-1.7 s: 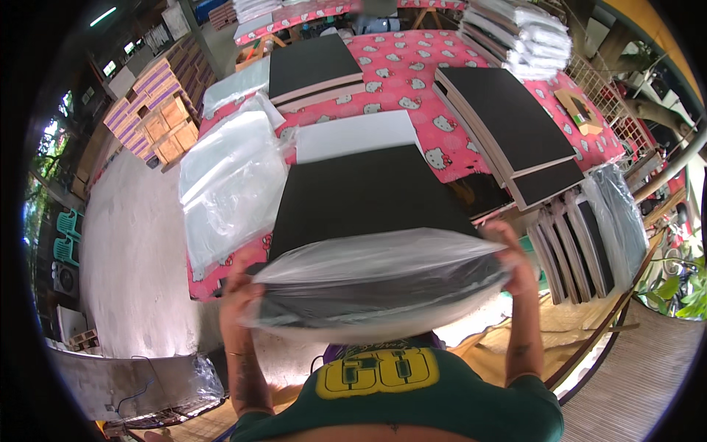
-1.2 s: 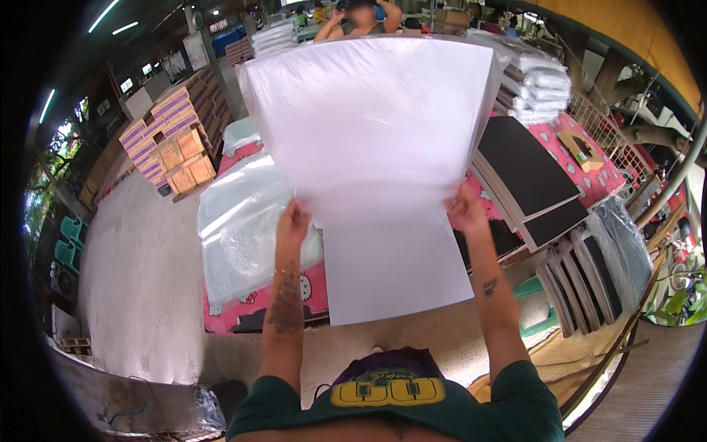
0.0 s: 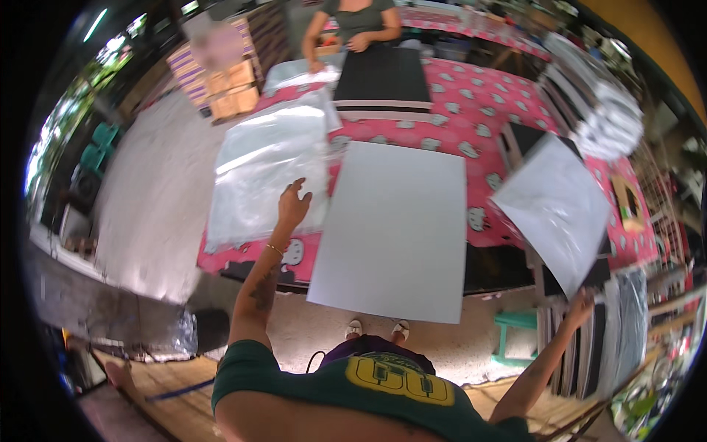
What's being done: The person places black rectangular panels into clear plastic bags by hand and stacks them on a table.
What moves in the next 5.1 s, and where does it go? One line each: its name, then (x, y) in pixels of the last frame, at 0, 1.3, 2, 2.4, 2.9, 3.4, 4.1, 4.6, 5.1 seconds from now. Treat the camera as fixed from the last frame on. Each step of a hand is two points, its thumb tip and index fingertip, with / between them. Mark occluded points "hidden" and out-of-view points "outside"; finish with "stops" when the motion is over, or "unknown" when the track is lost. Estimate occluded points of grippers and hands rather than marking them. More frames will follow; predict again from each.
black panel with white reverse: (394, 227) (394, 227) (394, 227) (394, 227) (394, 227) (391, 246) (422, 102) (518, 169) (538, 199)
clear plastic bag: hidden (347, 280) (367, 299) (388, 324) (353, 333) (375, 323) (422, 98) (521, 164) (538, 199)
left hand: (310, 193)/(303, 177) (322, 258)/(318, 257) (284, 301)/(292, 301) (308, 297)/(322, 311) (280, 300)/(290, 288) (297, 312)/(297, 292) (311, 159)/(317, 156) (454, 169)/(454, 170) (447, 190)/(448, 188)
right hand: (581, 290)/(588, 289) (404, 281)/(400, 268) (461, 321)/(466, 300) (498, 326)/(473, 314) (442, 357)/(436, 339) (455, 329)/(466, 311) (491, 196)/(488, 190) (562, 244)/(563, 241) (558, 265)/(576, 267)

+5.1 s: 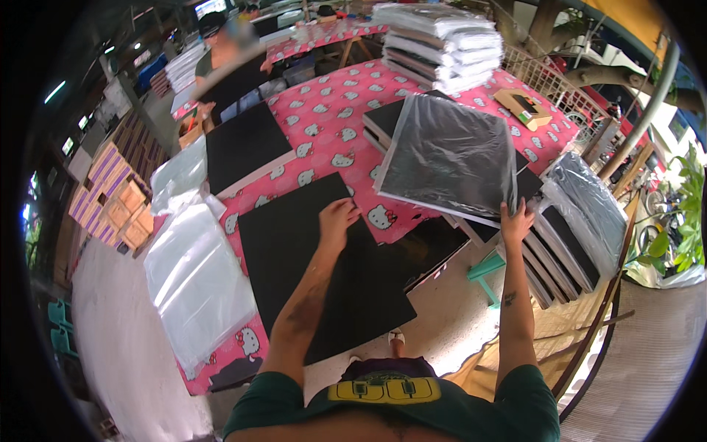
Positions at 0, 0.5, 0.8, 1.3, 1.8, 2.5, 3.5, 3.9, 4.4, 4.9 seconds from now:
clear plastic bag: hidden hidden (186, 310) (179, 346) (213, 357) (364, 298) (270, 440) (277, 377) (289, 438) (319, 404)
left hand: (350, 203)/(352, 200) (209, 318)/(208, 317) (210, 317)/(207, 315) (237, 329)/(235, 325) (249, 330)/(247, 329) (116, 349)/(120, 352) (227, 370)/(217, 357) (240, 347)/(225, 337) (245, 386)/(258, 389) (233, 380)/(244, 374)
right hand: (503, 207)/(523, 198) (332, 280)/(329, 268) (253, 352)/(250, 346) (257, 336)/(255, 337) (299, 325)/(297, 324) (512, 247)/(495, 240) (386, 376)/(364, 365) (413, 312)/(438, 298) (426, 319)/(418, 327) (433, 333)/(426, 334)

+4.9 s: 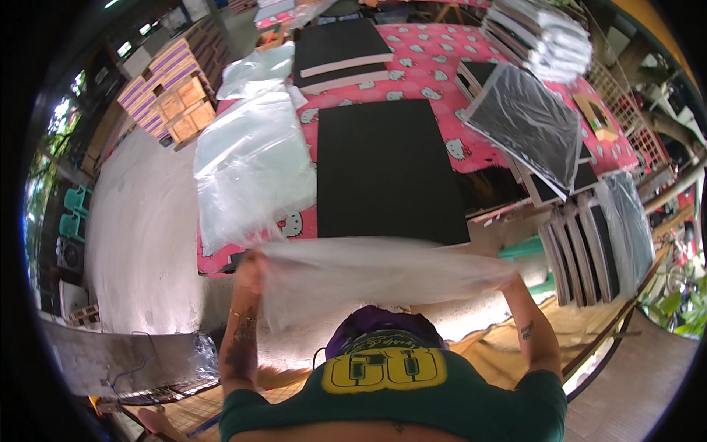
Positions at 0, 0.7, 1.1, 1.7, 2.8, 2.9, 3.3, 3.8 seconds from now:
black panel with white reverse: (384, 171) (386, 186) (371, 84) (416, 101) (540, 122) (536, 124) stops
clear plastic bag: (376, 276) (393, 256) (367, 44) (417, 98) (540, 122) (536, 124) stops
clear plastic bag: (252, 193) (252, 193) (252, 193) (252, 193) (264, 176) (263, 177) (351, 193) (386, 192)
left hand: (266, 251)/(279, 250) (313, 264)/(306, 245) (214, 86)/(224, 70) (338, 163)/(340, 159) (269, 196)/(268, 186) (297, 179)/(298, 171) (353, 179)/(344, 185) (357, 188)/(357, 172)
right hand: (479, 262)/(471, 262) (473, 252)/(476, 233) (539, 64)/(529, 54) (479, 163)/(478, 160) (584, 192)/(598, 206) (549, 168)/(561, 173) (426, 171)/(428, 174) (453, 157)/(447, 125)

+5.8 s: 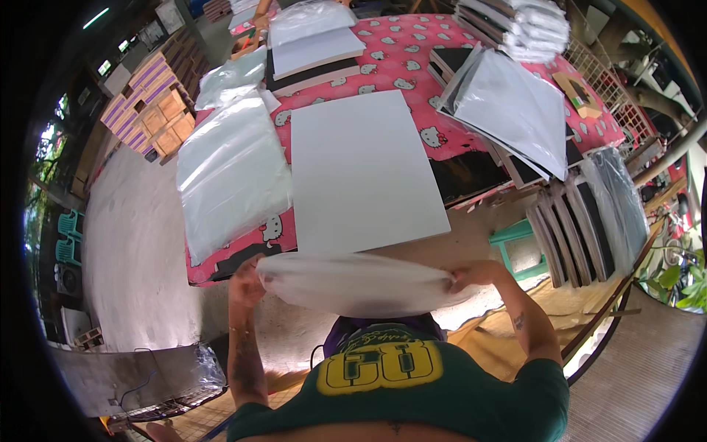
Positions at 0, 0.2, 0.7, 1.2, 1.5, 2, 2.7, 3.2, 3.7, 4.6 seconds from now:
black panel with white reverse: (362, 171) (358, 178) (360, 181) (329, 90) (339, 53) (395, 63) (506, 99) (501, 102) stops
clear plastic bag: (359, 283) (374, 265) (365, 264) (325, 67) (335, 52) (394, 61) (507, 99) (501, 102) stops
clear plastic bag: hidden hidden hidden hidden hidden hidden hidden (222, 189) (280, 221) (414, 187)
left hand: (271, 275)/(279, 272) (297, 276)/(293, 260) (289, 272)/(285, 255) (165, 127)/(173, 107) (250, 133)/(253, 131) (328, 122)/(326, 114) (389, 136)/(389, 132) (230, 208)/(229, 208) (263, 201)/(263, 198) (224, 185)/(221, 184)
right hand: (454, 277)/(436, 266) (451, 247)/(452, 224) (444, 243)/(445, 233) (510, 84)/(497, 60) (439, 101)/(432, 97) (465, 128)/(479, 127) (548, 158)/(559, 154) (320, 193)/(318, 185) (314, 201)/(306, 194) (545, 162)/(527, 157)

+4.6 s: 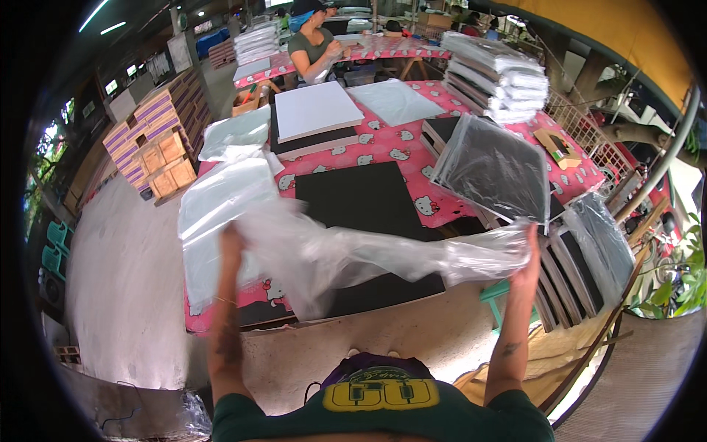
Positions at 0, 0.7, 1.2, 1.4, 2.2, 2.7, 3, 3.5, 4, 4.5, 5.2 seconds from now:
black panel with white reverse: (362, 221) (362, 221) (362, 221) (362, 221) (362, 221) (362, 221) (362, 221) (376, 244) (370, 153) (378, 145) (515, 172)
clear plastic bag: (425, 254) (353, 264) (372, 297) (384, 253) (366, 292) (395, 310) (377, 323) (384, 308) (371, 110) (379, 134) (514, 173)
clear plastic bag: (282, 249) (210, 260) stops
left hand: (250, 234)/(246, 233) (311, 233)/(315, 239) (356, 291)/(364, 279) (330, 248)/(326, 219) (281, 253)/(303, 274) (307, 326)/(315, 323) (298, 320)/(299, 305) (308, 315)/(306, 301) (262, 158)/(269, 150) (307, 195)/(311, 192) (456, 177)/(458, 180)
right hand: (536, 228)/(522, 226) (415, 253)/(406, 247) (402, 315)/(388, 311) (452, 247)/(444, 234) (470, 289)/(459, 281) (486, 266)/(468, 272) (456, 308)/(450, 296) (458, 296)/(459, 278) (493, 152)/(486, 144) (445, 201)/(442, 191) (553, 207)/(559, 204)

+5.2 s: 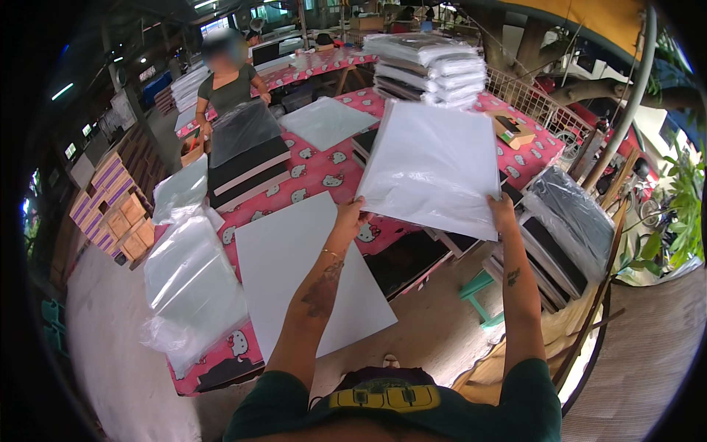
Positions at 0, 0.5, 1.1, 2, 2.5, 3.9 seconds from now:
clear plastic bag: (175, 335) (175, 335) (175, 335) (258, 299) (286, 321) (324, 315)
left hand: (364, 197)/(368, 199) (281, 347)/(273, 319) outside/(145, 436) (175, 319)/(180, 307) (256, 328)/(252, 299) (224, 338)/(233, 332)
right hand: (485, 194)/(492, 187) (426, 222)/(426, 209) (270, 312)/(263, 300) (295, 299)/(281, 273) (288, 259)/(279, 251) (424, 281)/(398, 283)

